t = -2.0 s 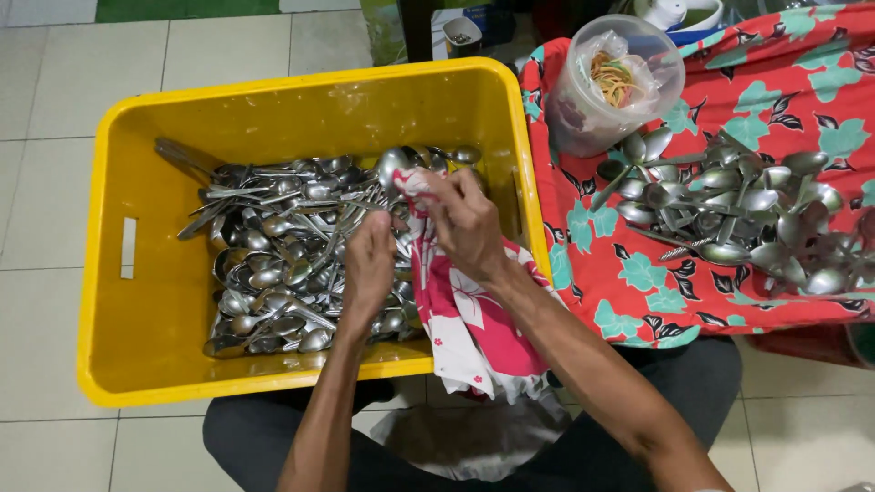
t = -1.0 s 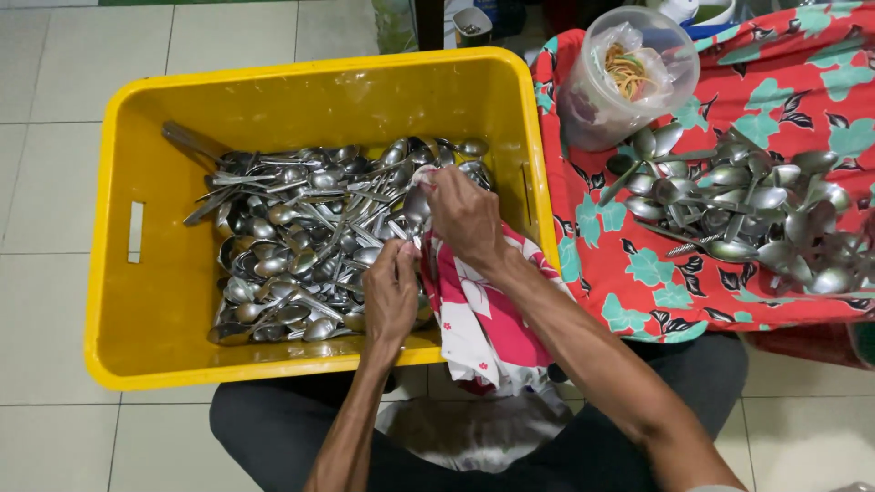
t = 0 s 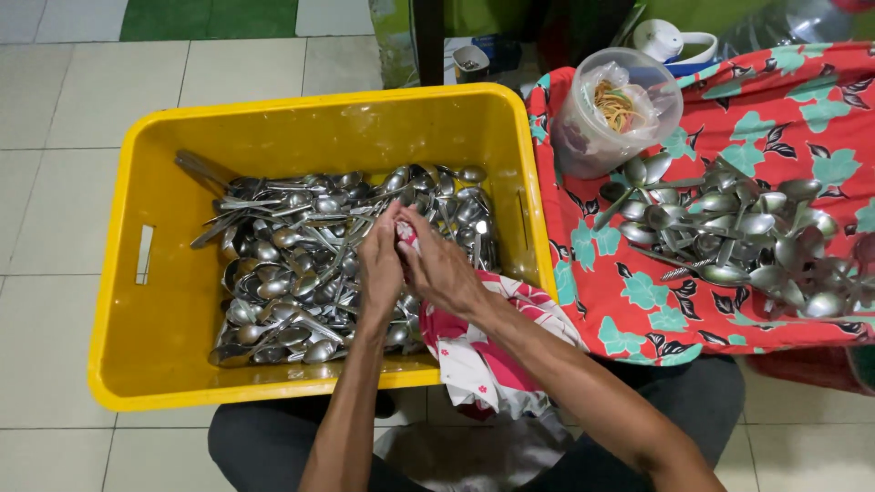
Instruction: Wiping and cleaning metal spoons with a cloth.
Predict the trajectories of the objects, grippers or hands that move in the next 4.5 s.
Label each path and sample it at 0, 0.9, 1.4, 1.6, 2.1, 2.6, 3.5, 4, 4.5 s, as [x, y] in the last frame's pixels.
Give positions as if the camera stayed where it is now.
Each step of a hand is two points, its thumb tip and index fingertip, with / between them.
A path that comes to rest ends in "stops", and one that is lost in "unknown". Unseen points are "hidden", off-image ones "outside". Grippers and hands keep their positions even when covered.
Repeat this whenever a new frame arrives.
pink and white floral cloth: [492, 335] [488, 325] [488, 327] [479, 319] [483, 320] [488, 326] [498, 323] [492, 308] [493, 312]
metal spoon: [394, 226] [345, 215] [398, 245] [394, 230] [404, 253] hidden hidden [697, 267] [697, 267]
left hand: [385, 221]/[400, 204] [360, 222]/[382, 207] [392, 264]/[413, 263] [392, 268]/[405, 257] [396, 277]/[397, 254] [382, 207]/[405, 209] [382, 224]/[373, 222] [371, 266]/[359, 263] [374, 227]/[377, 218]
right hand: [405, 251]/[396, 225] [399, 255]/[386, 237] [403, 231]/[398, 225] [425, 200]/[422, 194] [431, 214]/[427, 201] [403, 256]/[413, 255] [424, 250]/[422, 231] [464, 205]/[462, 184] [465, 201]/[458, 184]

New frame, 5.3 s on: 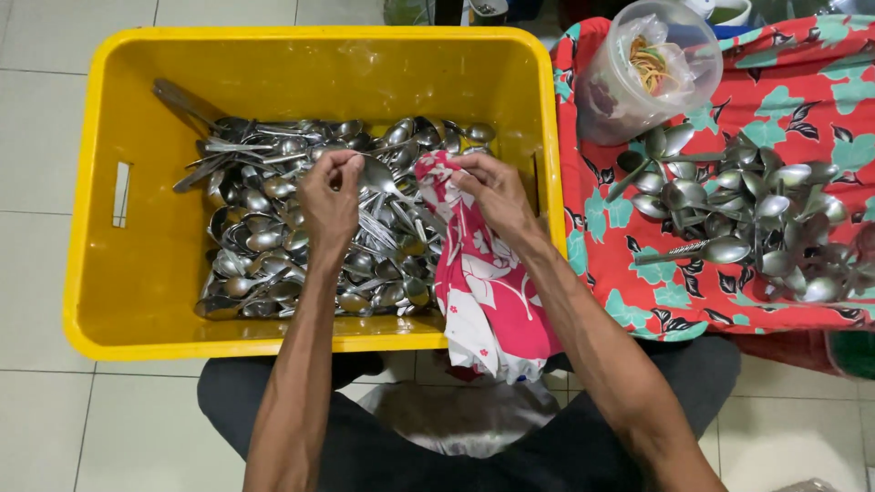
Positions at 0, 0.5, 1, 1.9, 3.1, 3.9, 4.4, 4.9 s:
pink and white floral cloth: [485, 284] [488, 298] [491, 286] [480, 304] [482, 288] [482, 296] [496, 281] [488, 296]
metal spoon: [396, 194] [384, 199] [390, 204] [415, 149] [380, 165] [420, 196] [417, 180] [417, 196]
left hand: [356, 162]/[358, 162] [353, 163]/[358, 162] [344, 159]/[348, 160] [426, 219]/[425, 240] [373, 194]/[394, 198] [414, 215]/[426, 234] [404, 210]/[421, 214] [412, 213]/[426, 226]
right hand: [451, 183]/[446, 162] [412, 226]/[407, 216] [465, 180]/[460, 171] [430, 203]/[428, 192] [443, 192]/[434, 166] [440, 166]/[438, 165] [499, 136]/[489, 123] [426, 176]/[414, 168]

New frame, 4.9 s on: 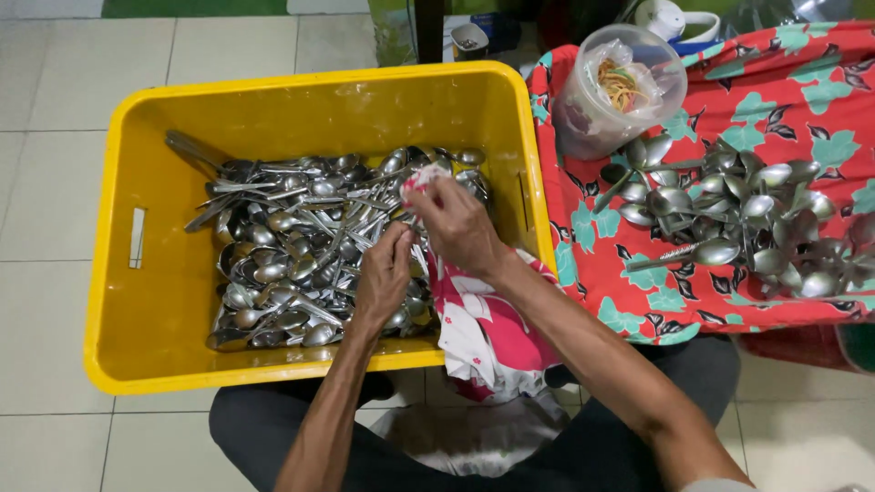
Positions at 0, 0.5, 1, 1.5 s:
metal spoon: [414, 221] [423, 214] [442, 207] [427, 259]
left hand: [410, 238]/[424, 249] [407, 243]/[416, 218] [433, 246]/[424, 219] [385, 200]/[412, 186]
right hand: [421, 203]/[409, 196] [446, 177]/[443, 157] [443, 184]/[447, 198] [435, 212]/[419, 210]

